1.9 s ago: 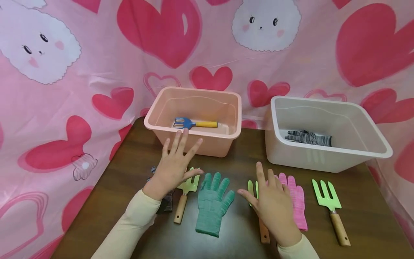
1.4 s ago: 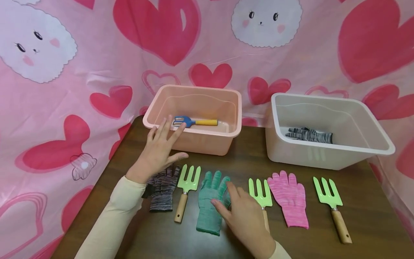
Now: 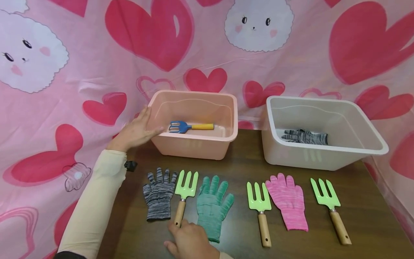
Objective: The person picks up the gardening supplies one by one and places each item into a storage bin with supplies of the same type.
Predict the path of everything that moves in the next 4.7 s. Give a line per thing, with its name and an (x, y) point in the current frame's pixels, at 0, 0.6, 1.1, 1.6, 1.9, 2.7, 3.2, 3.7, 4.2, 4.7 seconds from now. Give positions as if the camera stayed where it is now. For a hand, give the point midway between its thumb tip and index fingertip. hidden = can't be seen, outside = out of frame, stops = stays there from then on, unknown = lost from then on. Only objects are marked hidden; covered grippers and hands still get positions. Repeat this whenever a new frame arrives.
green hand fork with wooden handle: (183, 199) (187, 198) (196, 193) (207, 185) (207, 180) (213, 169) (215, 150) (212, 128) (200, 117) (195, 113)
right hand: (165, 239) (176, 231) (203, 210) (221, 197) (221, 191) (233, 173) (239, 152) (234, 129) (221, 119) (215, 113)

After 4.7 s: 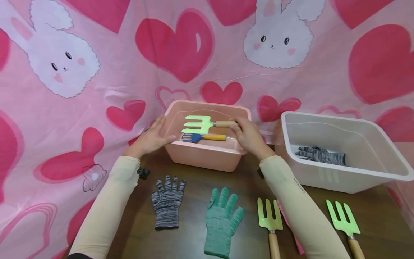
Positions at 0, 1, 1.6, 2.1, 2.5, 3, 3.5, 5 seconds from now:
green hand fork with wooden handle: (211, 124) (206, 118) (204, 116) (200, 121) (201, 123) (227, 147) stops
right hand: (230, 125) (222, 117) (220, 114) (216, 118) (216, 118) (214, 118) (231, 116) unknown

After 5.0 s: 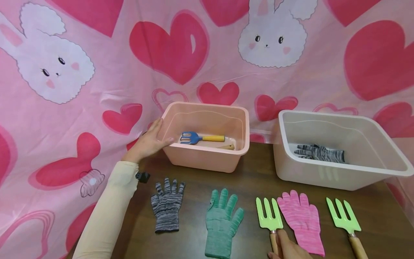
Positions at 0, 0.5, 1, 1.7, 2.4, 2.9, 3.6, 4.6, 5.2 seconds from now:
green hand fork with wooden handle: hidden hidden hidden (277, 215) (281, 194) (283, 175) (263, 157) (247, 140) (228, 123)

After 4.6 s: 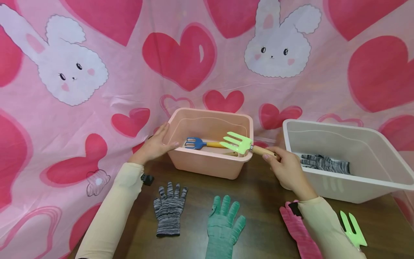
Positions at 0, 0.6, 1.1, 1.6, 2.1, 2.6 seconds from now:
green hand fork with wooden handle: (250, 147) (232, 130) (220, 122) (214, 121) (211, 124) (228, 153)
right hand: (265, 154) (247, 132) (234, 123) (226, 121) (222, 121) (217, 127)

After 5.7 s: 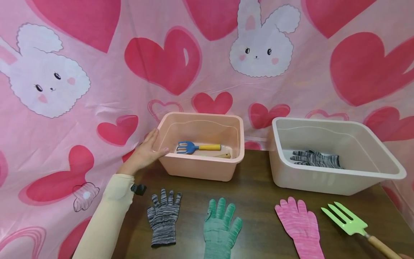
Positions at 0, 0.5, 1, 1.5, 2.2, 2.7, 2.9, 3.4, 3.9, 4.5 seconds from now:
green hand fork with wooden handle: hidden hidden (336, 217) (320, 205) (298, 183) (281, 170) (277, 168) (263, 164) (253, 158) (244, 151)

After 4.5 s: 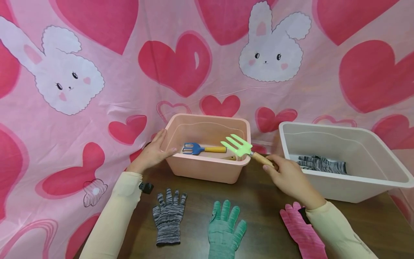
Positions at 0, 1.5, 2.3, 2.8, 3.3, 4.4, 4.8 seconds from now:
green hand fork with wooden handle: (251, 154) (208, 130) (207, 133) (204, 155) stops
right hand: (264, 164) (222, 133) (221, 135) (220, 132) (236, 132) (292, 155) (316, 159)

